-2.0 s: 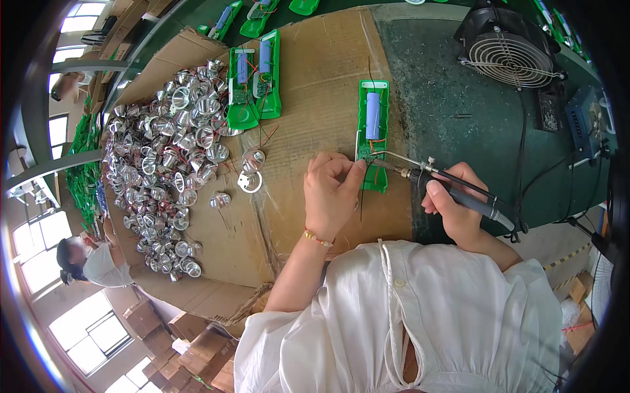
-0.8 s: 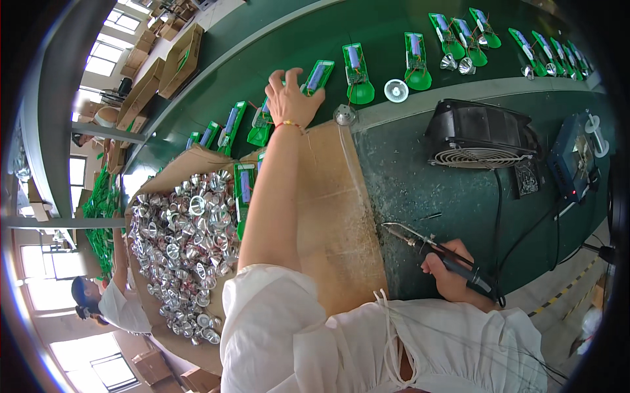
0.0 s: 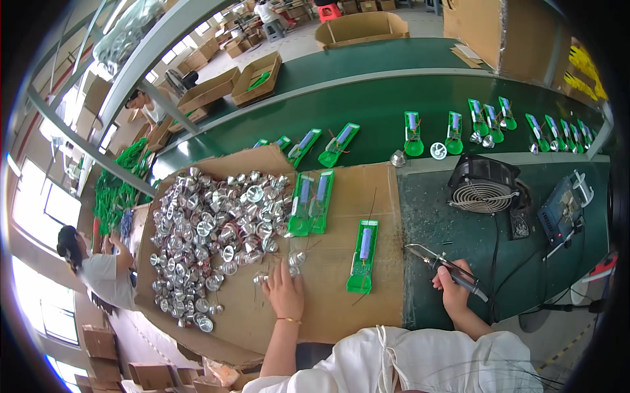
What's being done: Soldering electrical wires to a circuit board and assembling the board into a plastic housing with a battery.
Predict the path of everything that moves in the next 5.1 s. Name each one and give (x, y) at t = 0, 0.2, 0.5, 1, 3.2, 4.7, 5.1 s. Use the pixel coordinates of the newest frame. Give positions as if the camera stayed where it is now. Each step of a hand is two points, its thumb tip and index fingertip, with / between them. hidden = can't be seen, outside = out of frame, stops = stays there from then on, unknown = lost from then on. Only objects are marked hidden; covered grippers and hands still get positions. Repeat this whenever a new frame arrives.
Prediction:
soldering iron with solder feeder: (453, 272) (453, 277) (447, 287) (429, 297) (423, 291) (450, 270) (445, 283)
silver reflector cup with wires: (292, 270) (296, 278) hidden hidden (336, 281) (384, 171) (384, 171)
silver reflector cup with wires: (297, 258) (297, 258) (297, 258) (297, 258) (297, 258) (297, 258) (321, 281)
left hand: (299, 277)/(285, 259) (315, 281)/(310, 272) (321, 285)/(310, 273) (341, 275)/(340, 273) (353, 278)/(349, 283) (319, 253)/(300, 246) (331, 276)/(329, 273)
right hand: (440, 266)/(446, 268) (440, 272)/(445, 273) (435, 281)/(440, 280) (413, 293)/(421, 288) (412, 285)/(417, 283) (442, 263)/(445, 263) (436, 278)/(440, 277)

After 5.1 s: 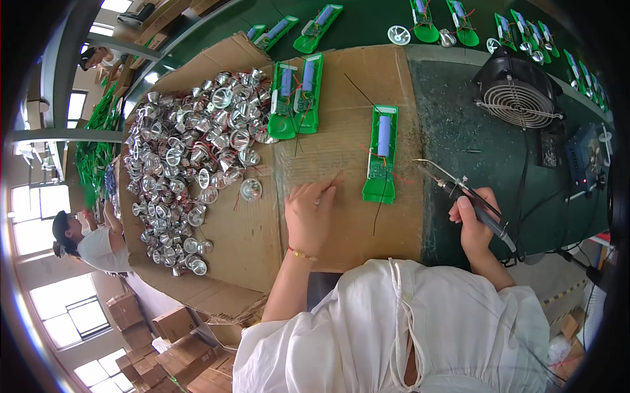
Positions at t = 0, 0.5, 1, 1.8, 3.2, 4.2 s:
soldering iron with solder feeder: (472, 204) (452, 218) (455, 215) (449, 208) (473, 200) (474, 202)
silver reflector cup with wires: (319, 197) hidden hidden hidden (393, 59) (393, 59)
left hand: (331, 188)/(328, 184) (367, 187)/(361, 190) (368, 183)/(362, 189) (373, 180)/(369, 184) (281, 99)/(260, 104) (267, 137)/(260, 135)
right hand: (462, 196)/(465, 195) (434, 210)/(441, 206) (435, 207)/(442, 204) (429, 197)/(436, 197) (458, 189)/(462, 190) (462, 192)/(465, 192)

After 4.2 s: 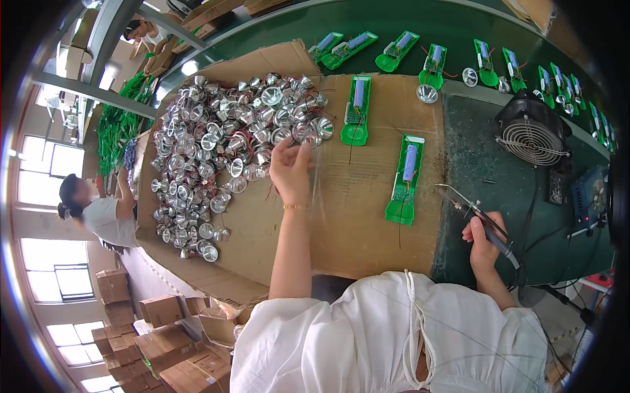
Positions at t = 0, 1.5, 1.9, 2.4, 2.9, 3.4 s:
soldering iron with solder feeder: (484, 226) (460, 242) (470, 244) (462, 242) (460, 239) (459, 236)
silver reflector cup with wires: (303, 134) hidden hidden (375, 238) (365, 227) (377, 238)
left hand: (304, 141)/(297, 138) (394, 205)/(389, 204) (389, 204)/(387, 202) (386, 225)/(384, 220) (384, 215)/(381, 213) (389, 209)/(384, 210)
right hand: (474, 216)/(477, 217) (442, 233)/(449, 231) (458, 234)/(461, 233) (448, 232)/(454, 229) (445, 230)/(451, 228) (445, 225)/(449, 224)

